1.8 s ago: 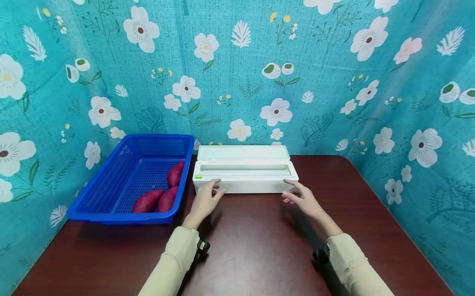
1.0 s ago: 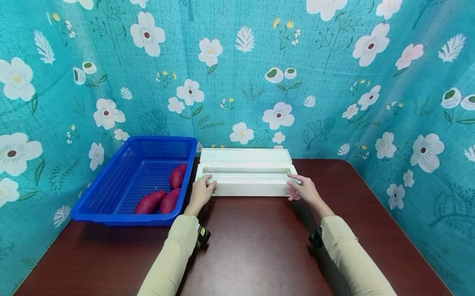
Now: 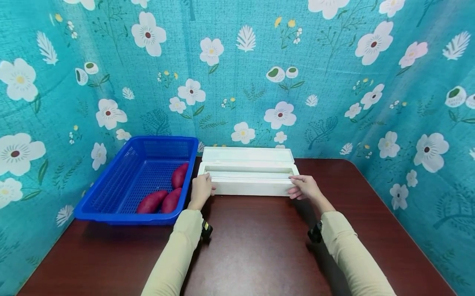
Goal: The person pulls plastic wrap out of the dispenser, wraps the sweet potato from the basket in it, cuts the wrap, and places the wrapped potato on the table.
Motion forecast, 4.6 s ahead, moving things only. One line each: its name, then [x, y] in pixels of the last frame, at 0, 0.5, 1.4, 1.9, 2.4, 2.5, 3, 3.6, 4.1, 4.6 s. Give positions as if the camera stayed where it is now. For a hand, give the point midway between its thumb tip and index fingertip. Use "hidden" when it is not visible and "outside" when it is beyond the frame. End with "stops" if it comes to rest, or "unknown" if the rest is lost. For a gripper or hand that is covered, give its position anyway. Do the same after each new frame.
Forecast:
clear plastic wrap: [251, 177] [251, 177] [250, 173] [250, 172] [250, 172] [250, 172] [251, 170] [251, 167] [251, 165] [252, 164]
left hand: [215, 176] [216, 178] [216, 173] [216, 169] [216, 168] [216, 168] [215, 165] [214, 159] [214, 154] [214, 150]
right hand: [295, 179] [297, 180] [295, 174] [293, 171] [294, 171] [295, 171] [297, 167] [298, 162] [298, 158] [300, 153]

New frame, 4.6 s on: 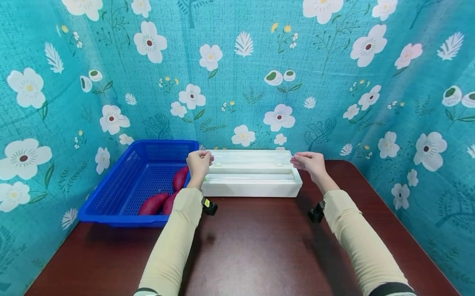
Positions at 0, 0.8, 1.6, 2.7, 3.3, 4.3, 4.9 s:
clear plastic wrap: [252, 165] [251, 163] [251, 160] [252, 158] [252, 157] [253, 154] [252, 151]
left hand: [214, 152] [213, 147] [212, 142] [210, 135] [210, 133] [206, 128] [207, 122]
right hand: [299, 155] [302, 149] [302, 143] [306, 138] [309, 136] [314, 130] [316, 124]

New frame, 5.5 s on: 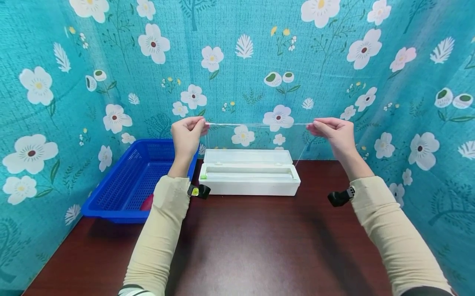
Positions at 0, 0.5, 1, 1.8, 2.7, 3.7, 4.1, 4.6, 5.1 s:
clear plastic wrap: [253, 147] [254, 155] [255, 176] [256, 215] [255, 228] [252, 229] stops
left hand: [208, 118] [205, 134] [204, 176] [207, 240] [211, 250] [211, 254] [212, 257] [206, 253] [202, 235]
right hand: [319, 121] [327, 133] [330, 174] [322, 223] [308, 243] [300, 247] stops

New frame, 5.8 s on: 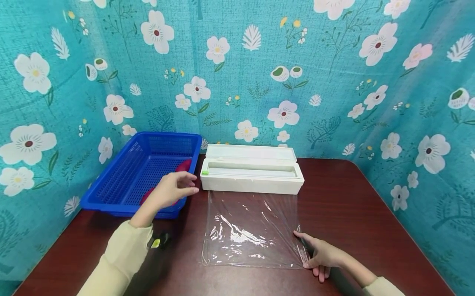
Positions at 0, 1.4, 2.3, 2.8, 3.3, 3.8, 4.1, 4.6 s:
purple sweet potato: [183, 168] [183, 168] [183, 168] [183, 168] [184, 169] [182, 165] [180, 160] [183, 144]
left hand: [201, 184] [190, 153] [183, 161] [185, 167] [187, 170] [184, 167] [180, 161] [182, 143]

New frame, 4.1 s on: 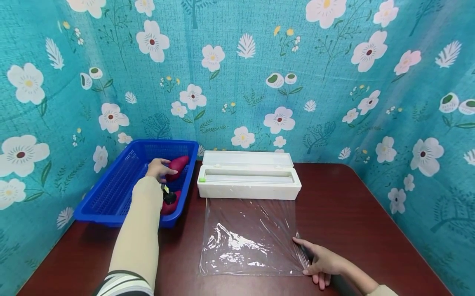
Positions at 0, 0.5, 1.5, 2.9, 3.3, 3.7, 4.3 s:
purple sweet potato: [177, 167] [179, 151] [230, 172] [255, 238] stops
left hand: [176, 167] [178, 150] [229, 170] [254, 235] [251, 237] [248, 234] [231, 241]

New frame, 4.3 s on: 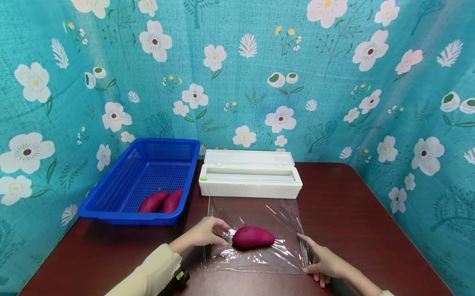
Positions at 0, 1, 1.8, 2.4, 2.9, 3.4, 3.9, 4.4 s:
clear plastic wrap: [254, 232] [253, 231] [254, 230] [254, 229] [254, 224] [255, 223] [255, 221] [255, 218]
left hand: [232, 238] [218, 267] [219, 276] [219, 267] [221, 254] [218, 236] [221, 232] [224, 229]
right hand: [303, 252] [309, 265] [308, 263] [306, 256] [304, 249] [306, 242] [303, 236] [295, 233]

